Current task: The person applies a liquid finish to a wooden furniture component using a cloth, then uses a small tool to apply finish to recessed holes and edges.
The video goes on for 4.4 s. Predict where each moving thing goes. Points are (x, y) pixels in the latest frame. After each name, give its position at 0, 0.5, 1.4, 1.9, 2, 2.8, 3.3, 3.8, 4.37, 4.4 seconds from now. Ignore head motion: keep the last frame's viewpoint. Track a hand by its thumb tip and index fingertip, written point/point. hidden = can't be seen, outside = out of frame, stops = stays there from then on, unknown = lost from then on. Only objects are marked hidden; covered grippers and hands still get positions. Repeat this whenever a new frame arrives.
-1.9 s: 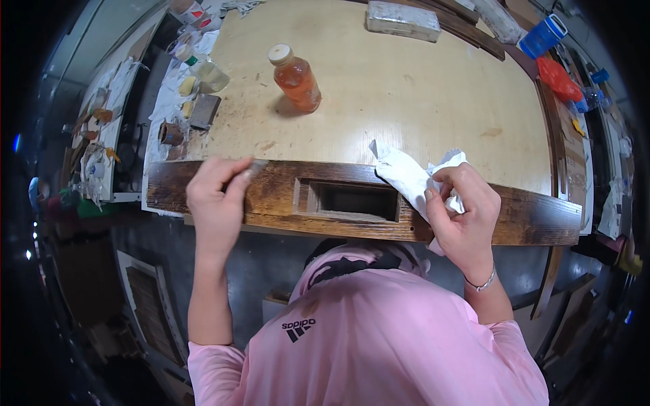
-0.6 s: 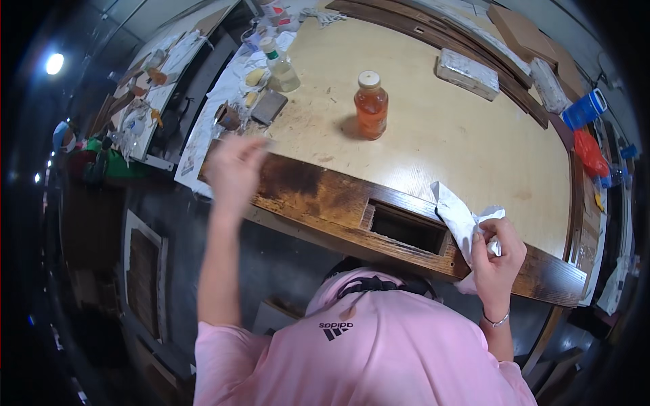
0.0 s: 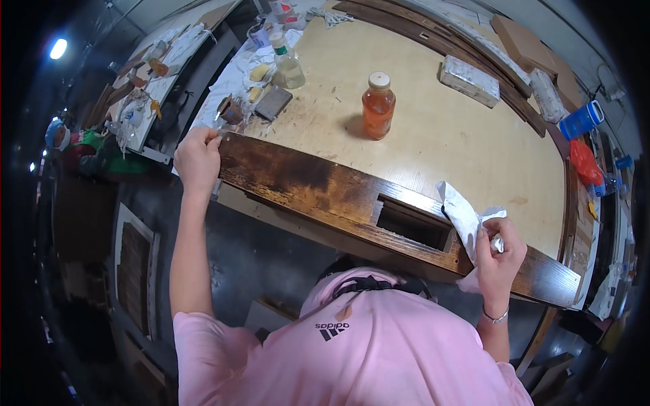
white cloth: (467, 221) (467, 221) (464, 220) (464, 220) (463, 220) (519, 246) (514, 243) (490, 233) (257, 193) (251, 193)
grey sandpaper square: (219, 133) (223, 129) (223, 133) (236, 133) (295, 155) (414, 198) (301, 165) (205, 183) (223, 155) (223, 155)
left hand: (221, 141)/(219, 137) (220, 138)/(217, 134) (217, 135)/(214, 132) (235, 140)/(233, 138) (287, 159)/(285, 154) (401, 199)/(402, 192) (301, 177)/(300, 168) (197, 186)/(199, 183) (218, 154)/(222, 150) (217, 154)/(221, 149)
right hand: (481, 232)/(487, 229) (482, 231)/(489, 229) (481, 232)/(486, 228) (478, 233)/(485, 229) (478, 233)/(484, 230) (517, 270)/(528, 257) (511, 269)/(517, 260) (494, 257)/(498, 250) (262, 233)/(255, 218) (251, 233)/(243, 219)

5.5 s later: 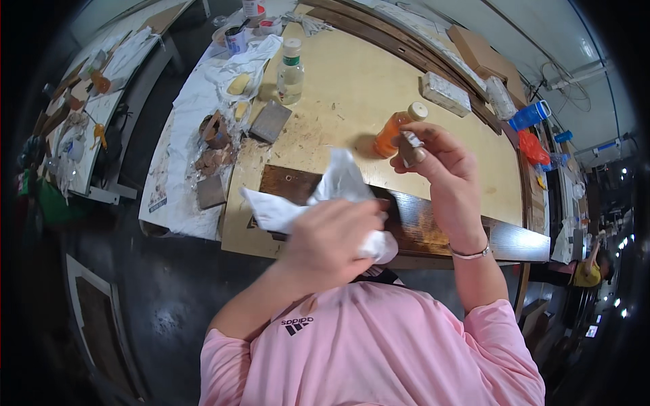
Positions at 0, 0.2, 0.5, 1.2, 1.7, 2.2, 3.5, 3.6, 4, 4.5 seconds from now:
white cloth: (325, 198) (176, 234) (169, 264) (245, 246) (241, 240) (248, 243) (259, 245) (251, 233) (330, 142) (338, 172)
small folded brown sandpaper: (409, 149) (314, 181) (270, 166) (284, 137) (296, 146) (369, 172) (454, 201) (470, 200) (394, 152) (294, 132)
left hand: (366, 251)/(366, 218) (136, 234)/(118, 207) (136, 281)/(118, 256) (309, 266)/(308, 221) (306, 272)/(309, 234) (294, 268)/(297, 242) (310, 236)/(317, 215) (302, 209)/(308, 183) (350, 115)/(357, 96) (201, 142)/(194, 144)
right hand: (411, 149)/(400, 131) (322, 189)/(303, 172) (275, 180)/(275, 177) (276, 144)/(290, 140) (293, 151)/(310, 151) (367, 173)/(376, 171) (468, 202)/(472, 203) (488, 198)/(482, 201) (439, 143)/(426, 151) (294, 118)/(294, 122)

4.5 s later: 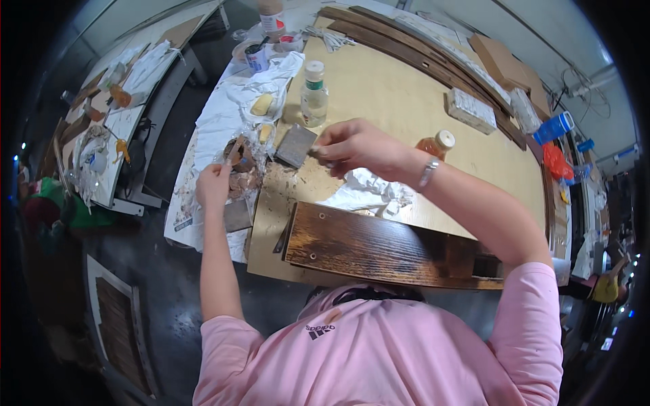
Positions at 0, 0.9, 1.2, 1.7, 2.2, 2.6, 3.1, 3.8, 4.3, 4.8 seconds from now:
white cloth: (371, 194) (371, 194) (371, 194) (371, 194) (371, 194) (371, 194) (371, 194) (198, 198) (258, 259) (412, 265)
small folded brown sandpaper: (319, 154) (261, 155) (254, 151) (255, 150) (257, 148) (325, 129) (469, 208) (361, 208) (457, 226) (487, 235)
left hand: (225, 165)/(218, 166) (225, 162)/(222, 163) (216, 178)/(217, 178) (237, 175)/(239, 176) (235, 173)/(238, 174) (228, 177)/(227, 176) (348, 193)/(371, 163) (144, 191)/(153, 166) (206, 228)/(211, 218) (392, 256)/(415, 237)
right hand: (318, 153)/(318, 156) (263, 149)/(264, 154) (255, 144)/(256, 149) (253, 139)/(252, 145) (256, 140)/(256, 148) (329, 122)/(326, 132) (476, 207)/(464, 201) (359, 211)/(374, 207) (453, 229)/(462, 232) (486, 236)/(491, 240)

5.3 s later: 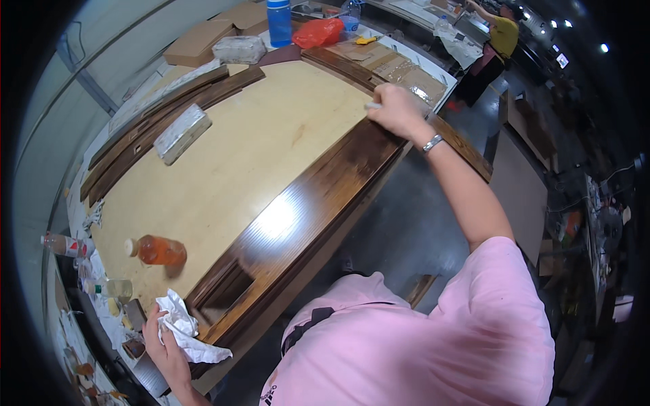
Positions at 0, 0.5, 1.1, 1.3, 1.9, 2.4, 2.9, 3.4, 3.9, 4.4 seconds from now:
white cloth: (185, 328) (182, 339) (216, 241) (370, 139) (292, 179) (291, 180) (291, 181) (290, 180) (297, 175) (151, 335)
small folded brown sandpaper: (373, 106) (394, 86) (394, 91) (399, 90) (403, 80) (402, 85) (425, 111) (434, 119) (370, 180) (289, 270)
left hand: (168, 332)/(167, 317) (157, 332)/(155, 320) (190, 251)/(181, 237) (354, 155)/(341, 128) (265, 177)/(258, 178) (266, 175)/(256, 177) (267, 176)/(256, 182) (266, 175)/(255, 179) (268, 172)/(257, 174) (143, 321)/(134, 316)
right hand: (370, 108)/(380, 104) (394, 88)/(400, 87) (394, 91)/(395, 96) (400, 90)/(399, 92) (400, 82)/(401, 80) (398, 87)/(403, 85) (426, 115)/(423, 110) (435, 123)/(436, 116) (380, 181)/(374, 171) (303, 267)/(285, 264)

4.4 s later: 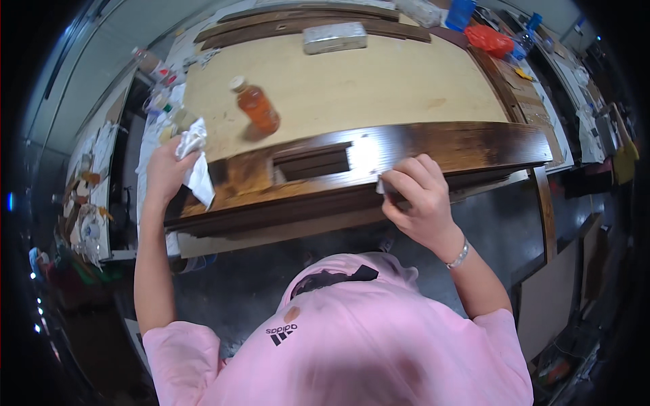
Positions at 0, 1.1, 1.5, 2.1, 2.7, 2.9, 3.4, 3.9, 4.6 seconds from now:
white cloth: (195, 162) (223, 151) (198, 159) (286, 181) (154, 211) (232, 198) (168, 157) (278, 136) (297, 162)
small folded brown sandpaper: (384, 187) (188, 214) (398, 176) (393, 111) (404, 124) (407, 122) (408, 120) (404, 117) (261, 120)
left hand: (196, 148)/(190, 140) (222, 149)/(220, 136) (196, 152)/(195, 140) (287, 204)/(303, 179) (160, 223)/(155, 210) (227, 219)/(231, 200) (165, 158)/(164, 158) (269, 141)/(267, 141) (268, 132)/(269, 116)
right hand: (395, 196)/(388, 178) (199, 221)/(190, 216) (401, 179)/(406, 174) (389, 111)/(390, 112) (401, 118)/(398, 118) (406, 118)/(401, 115) (409, 113)/(405, 113) (403, 109)/(399, 109) (308, 147)/(310, 116)

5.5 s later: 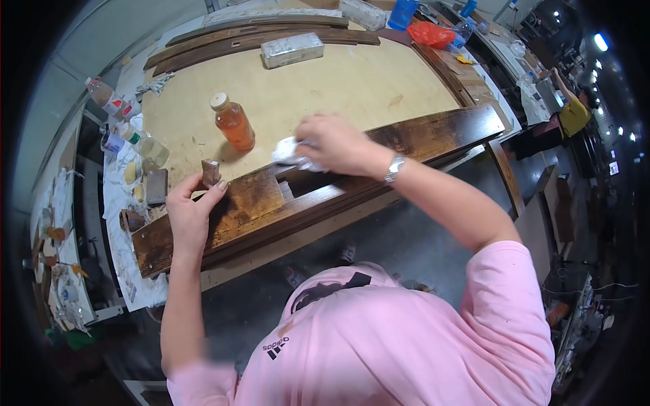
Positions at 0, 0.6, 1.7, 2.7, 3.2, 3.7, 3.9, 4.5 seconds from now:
white cloth: (292, 153) (311, 149) (299, 149) (295, 152) (403, 115) (426, 123) (457, 115) (485, 95)
left hand: (222, 187)/(219, 181) (232, 183)/(224, 176) (212, 212)/(201, 205) (205, 206)/(194, 205) (207, 206)/(195, 205) (198, 208)/(189, 207) (196, 207)/(189, 205) (192, 211)/(184, 211)
right hand: (296, 151)/(304, 144) (315, 145)/(319, 138) (303, 155)/(312, 145) (298, 157)/(303, 149) (398, 111)/(402, 113) (397, 135)/(398, 122) (432, 114)/(431, 108) (479, 94)/(479, 90)

